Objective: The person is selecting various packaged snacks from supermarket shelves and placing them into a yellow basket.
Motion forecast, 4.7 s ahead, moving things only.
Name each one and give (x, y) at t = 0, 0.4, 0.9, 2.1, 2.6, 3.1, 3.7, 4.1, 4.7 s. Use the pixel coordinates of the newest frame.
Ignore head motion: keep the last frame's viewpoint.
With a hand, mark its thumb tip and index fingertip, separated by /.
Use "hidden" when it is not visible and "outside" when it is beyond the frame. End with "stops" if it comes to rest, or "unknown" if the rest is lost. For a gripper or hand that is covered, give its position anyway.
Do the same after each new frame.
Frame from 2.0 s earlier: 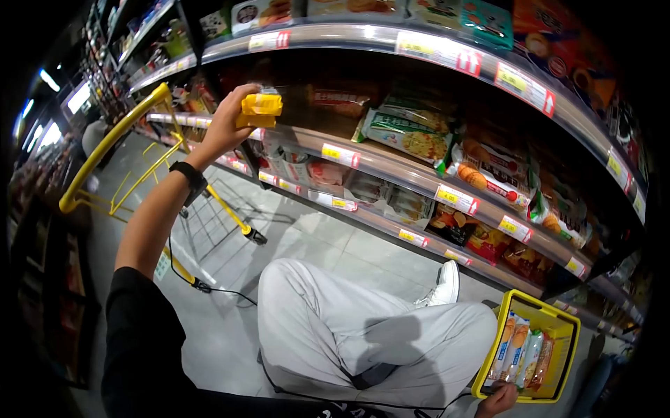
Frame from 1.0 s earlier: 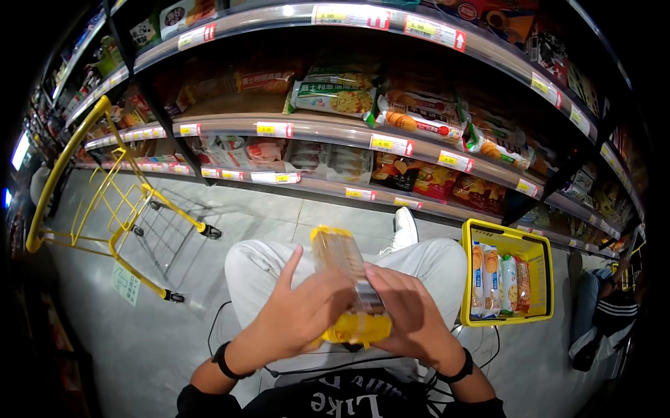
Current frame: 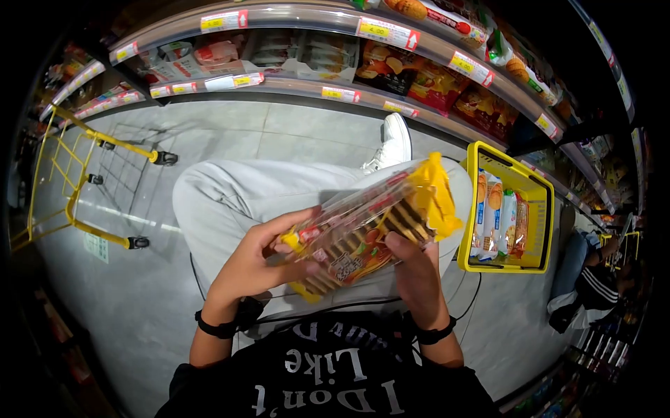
yellow-ended clear biscuit pack: (368, 240) (357, 240) (417, 225) (508, 220) stops
yellow-ended clear biscuit pack: (354, 212) (322, 229) (352, 213) (346, 221) (336, 223) (394, 236) (525, 210) (520, 222) (520, 220)
left hand: (314, 271)/(317, 210) (315, 278)/(312, 243) (324, 248)/(318, 235) (318, 253)/(315, 240) (308, 254)/(306, 242) (357, 267)/(360, 248) (352, 251)/(362, 225) (293, 224)/(302, 217) (202, 183)/(224, 194)
right hand: (388, 233)/(387, 199) (362, 238)/(354, 217) (451, 217)/(437, 205) (517, 232)/(514, 253) (505, 229)/(513, 219) (503, 228)/(529, 194) (516, 230)/(532, 218) (518, 229)/(522, 225) (518, 233)/(527, 224)

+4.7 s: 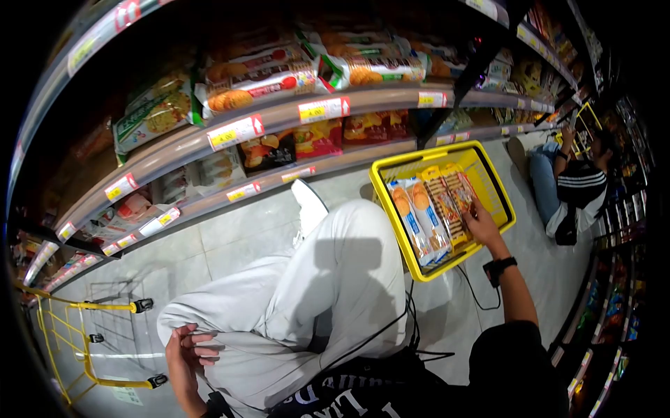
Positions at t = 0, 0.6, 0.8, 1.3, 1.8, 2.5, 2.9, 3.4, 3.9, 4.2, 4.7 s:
white and green snack pack with red ends: hidden hidden hidden hidden hidden hidden hidden (527, 116) (470, 172) (477, 188) (476, 185)
left hand: (172, 326)/(194, 324) (186, 329)/(195, 325) (186, 329)/(194, 325) (187, 329)/(194, 324) (186, 328)/(194, 324) (181, 317)/(189, 327) (186, 317)/(190, 326) (189, 320)/(192, 325) (191, 329)/(193, 328) stops
right hand: (465, 210)/(470, 194) (471, 207)/(475, 199) (471, 207)/(474, 200) (471, 208)/(474, 200) (472, 208)/(475, 199) (494, 55)/(495, 45) (497, 50)/(500, 45) (524, 121)/(533, 100) (461, 170)/(470, 163) (475, 184)/(481, 170) (472, 205)/(478, 192)

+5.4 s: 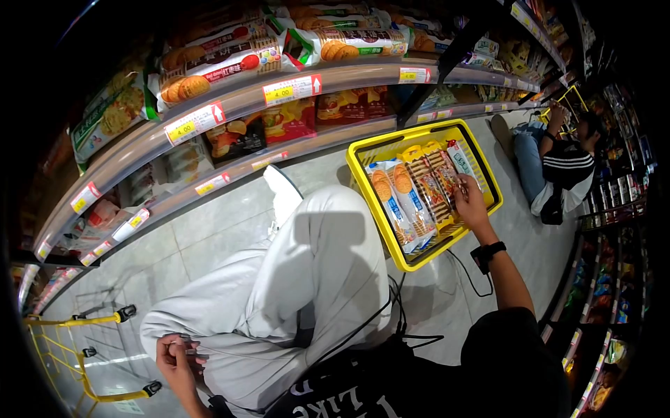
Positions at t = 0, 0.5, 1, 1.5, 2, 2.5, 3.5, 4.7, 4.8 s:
left hand: (175, 336)/(177, 335) (176, 336)/(178, 336) (176, 336)/(177, 336) (176, 336)/(178, 337) (176, 335)/(177, 335) (196, 346)/(195, 340) (420, 280)/(420, 256) (200, 369)/(164, 352) (198, 367)/(161, 351)
right hand: (456, 187)/(459, 174) (463, 188)/(467, 177) (462, 192)/(464, 182) (462, 190)/(465, 181) (463, 186)/(467, 177) (481, 248)/(494, 236) (458, 338)/(488, 318) (479, 272)/(478, 276) (488, 237)/(484, 246)

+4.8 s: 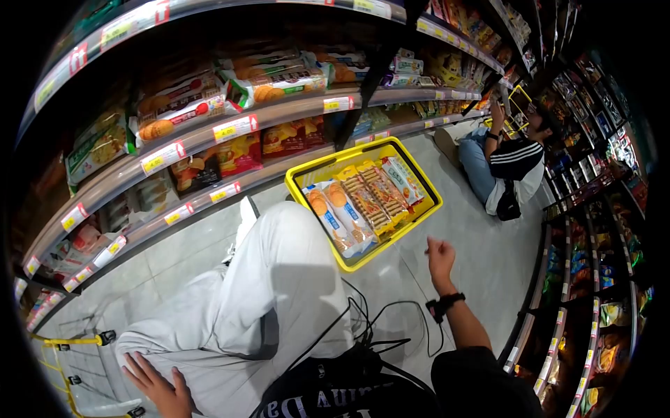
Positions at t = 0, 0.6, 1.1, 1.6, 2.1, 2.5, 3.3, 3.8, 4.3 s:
right hand: (430, 236)/(429, 246) (392, 201)/(398, 199) (379, 202)/(392, 191) (387, 197)/(397, 187) (390, 195)/(401, 188) (391, 193)/(402, 191) (390, 194)/(401, 194) (386, 199)/(393, 195) (386, 203)/(392, 195)

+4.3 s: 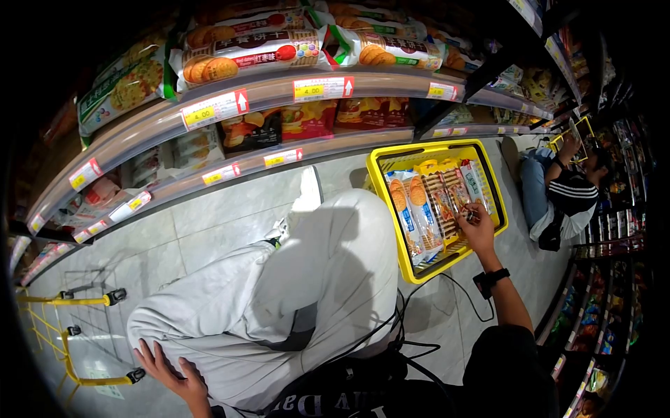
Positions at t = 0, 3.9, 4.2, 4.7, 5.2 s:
red-ended clear cracker pack: hidden (52, 94) (34, 173) outside (206, 408)
right hand: (459, 213)/(466, 206) (465, 211)/(476, 200) (474, 208)/(486, 195) (545, 378)/(401, 74) outside/(216, 267)

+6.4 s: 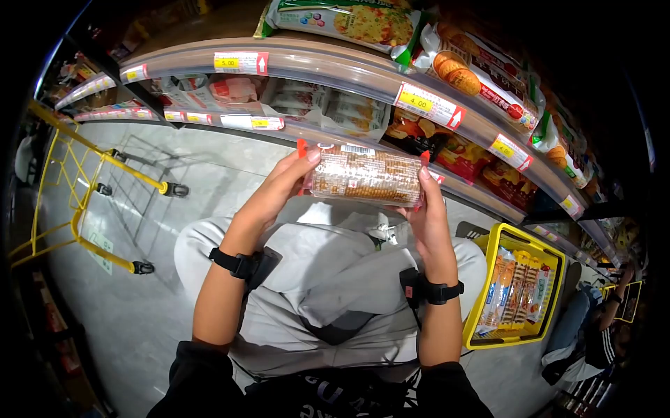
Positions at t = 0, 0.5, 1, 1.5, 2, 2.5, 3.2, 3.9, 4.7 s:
right hand: (420, 167)/(395, 163) (421, 172)/(399, 166) (402, 175)/(391, 168) (404, 184)/(392, 167) stops

